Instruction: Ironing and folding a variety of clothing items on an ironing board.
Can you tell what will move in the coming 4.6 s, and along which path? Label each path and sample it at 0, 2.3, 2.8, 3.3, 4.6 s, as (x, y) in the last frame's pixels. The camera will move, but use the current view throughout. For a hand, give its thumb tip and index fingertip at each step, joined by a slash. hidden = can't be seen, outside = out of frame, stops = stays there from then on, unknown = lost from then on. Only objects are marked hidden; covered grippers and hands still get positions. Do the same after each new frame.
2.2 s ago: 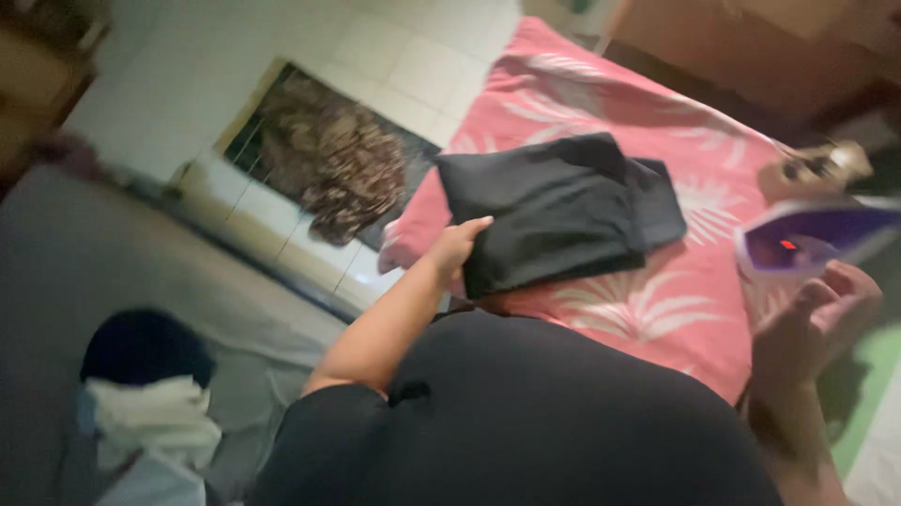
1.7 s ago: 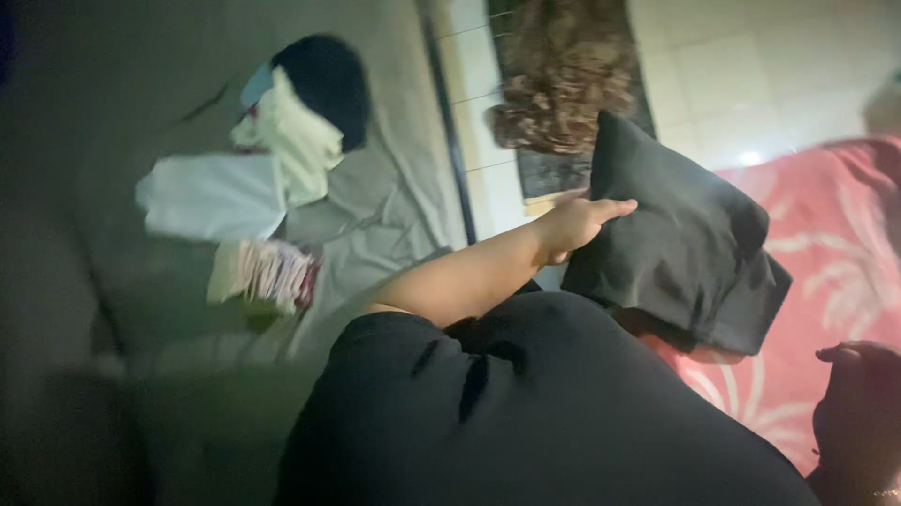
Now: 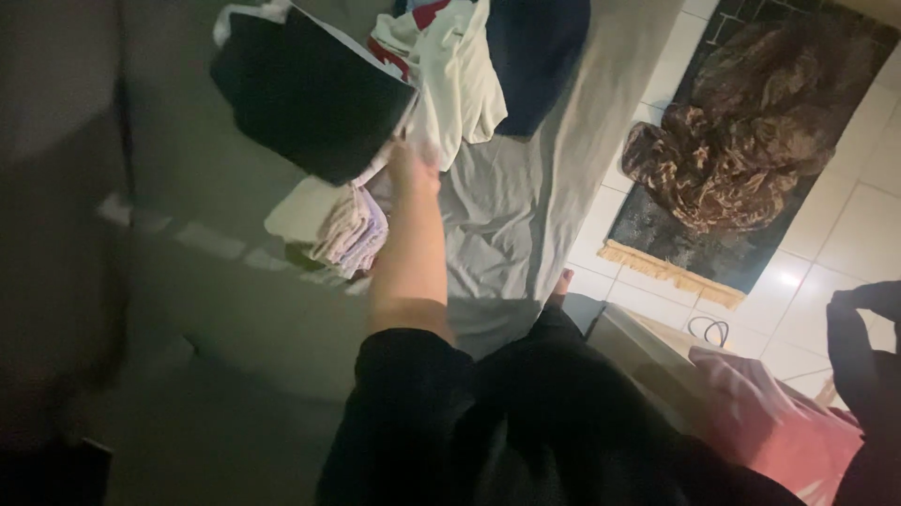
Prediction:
white T-shirt with red sleeves: (450, 77) outside outside (876, 478) outside
left hand: (382, 124)/(391, 117) outside outside (825, 376)/(830, 333) outside/(895, 461)

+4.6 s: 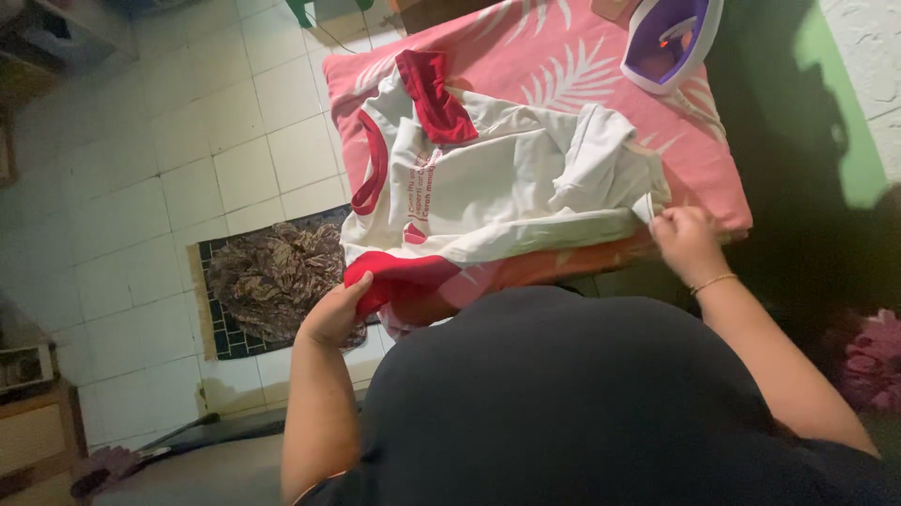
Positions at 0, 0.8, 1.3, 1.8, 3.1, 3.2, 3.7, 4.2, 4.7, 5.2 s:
white T-shirt with red sleeves: (496, 180) (508, 172) (452, 98) outside (485, 144) (486, 144) (484, 138) (475, 139) stops
purple and white iron: (672, 35) (672, 35) (672, 35) (672, 35) (648, 16) (648, 17) (596, 127) (621, 148) (510, 210) (566, 192)
left hand: (368, 274)/(384, 277) (215, 263)/(242, 250) (12, 47)/(71, 22) (103, 168)/(144, 119) (384, 329)/(385, 338) (384, 330)/(385, 340) (376, 292)/(346, 288) (410, 294)/(352, 276) (415, 297)/(353, 287) (412, 298)/(359, 289)

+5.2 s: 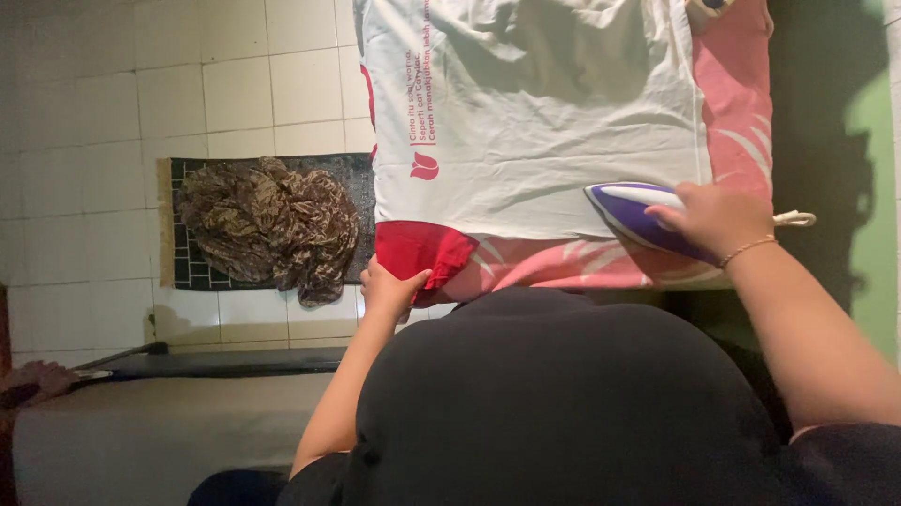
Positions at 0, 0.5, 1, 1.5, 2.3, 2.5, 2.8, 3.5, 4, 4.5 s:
white T-shirt with red sleeves: (535, 119) (540, 122) (524, 129) (531, 125) (524, 122) (525, 114) (530, 116) (531, 123) (515, 144) (513, 139)
purple and white iron: (653, 218) (505, 204) (510, 91) (535, 215) (635, 133) (631, 207) (709, 142) (716, 240) (826, 89) (799, 111)
left hand: (429, 276)/(373, 254) (389, 265)/(389, 274) (382, 275)/(381, 281) (414, 284)/(391, 266) (407, 284)/(402, 289) (407, 282)/(401, 288) (404, 283)/(398, 287) (398, 280)/(396, 288) (356, 309)/(362, 309) (368, 303)/(374, 304)
right hand: (644, 211)/(674, 204) (512, 207)/(544, 190) (511, 68)/(549, 65) (543, 210)/(565, 195) (634, 121)/(666, 120) (637, 198)/(669, 195) (709, 125)/(736, 127) (715, 227)/(729, 231) (795, 122)/(831, 102) (775, 141)/(803, 119)

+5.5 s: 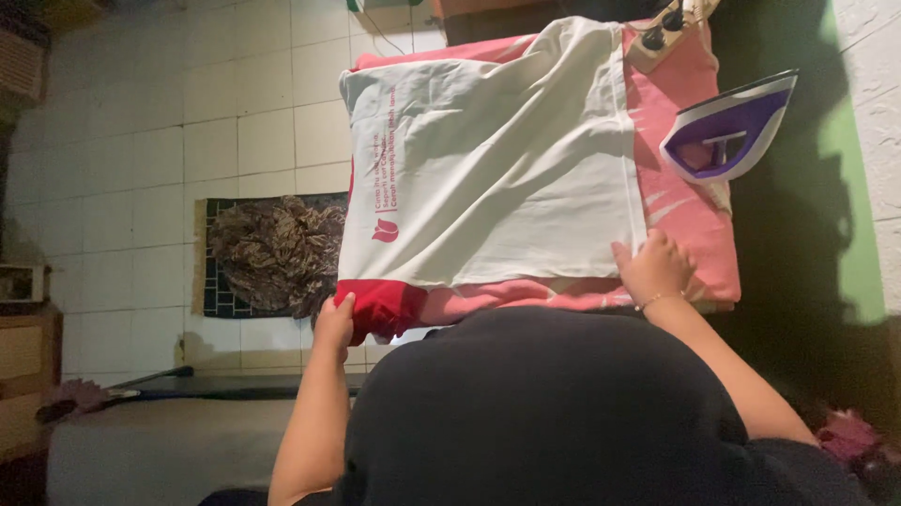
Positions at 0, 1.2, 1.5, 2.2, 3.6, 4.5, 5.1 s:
white T-shirt with red sleeves: (493, 176) (498, 219) (491, 199) (492, 198) (512, 194) (515, 198) (510, 202)
purple and white iron: (729, 132) (729, 132) (729, 132) (729, 132) (732, 115) (626, 143) (633, 115)
left hand: (348, 293)/(351, 295) (338, 138)/(327, 133) (334, 93)/(337, 109) (366, 170)/(346, 174) (375, 257)/(374, 265) (377, 272)/(358, 278) (374, 276)/(357, 282)
right hand: (621, 243)/(649, 239) (556, 106)/(559, 82) (565, 63)/(568, 29) (577, 55)/(590, 55) (718, 148)/(753, 137) (622, 130)/(657, 123) (629, 91)/(655, 92)

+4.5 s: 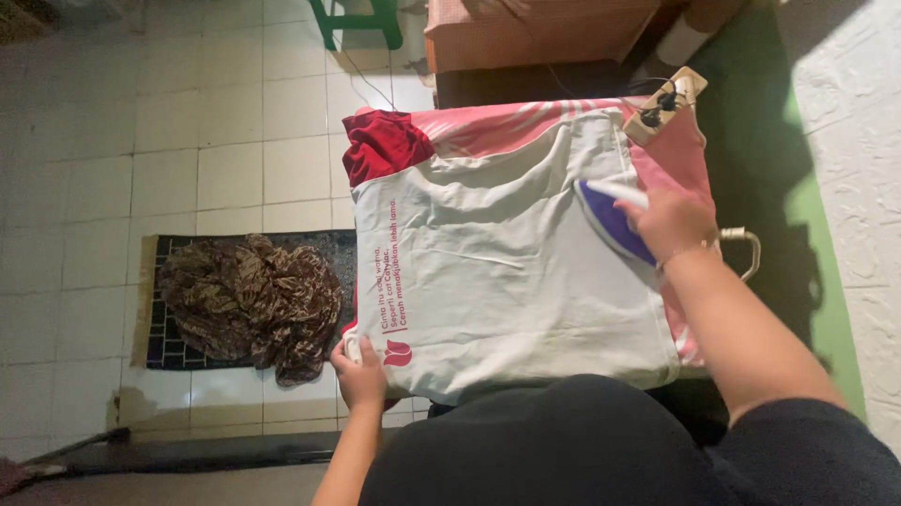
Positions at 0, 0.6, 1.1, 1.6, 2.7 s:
white T-shirt with red sleeves: (507, 260) (501, 264) (500, 256) (492, 261) (481, 252)
purple and white iron: (622, 219) (626, 190) (536, 272) (570, 144) (461, 192)
right hand: (616, 205)/(648, 198) (620, 168)/(642, 168) (525, 281)/(552, 262) (547, 130)/(563, 122) (427, 191)/(456, 177)

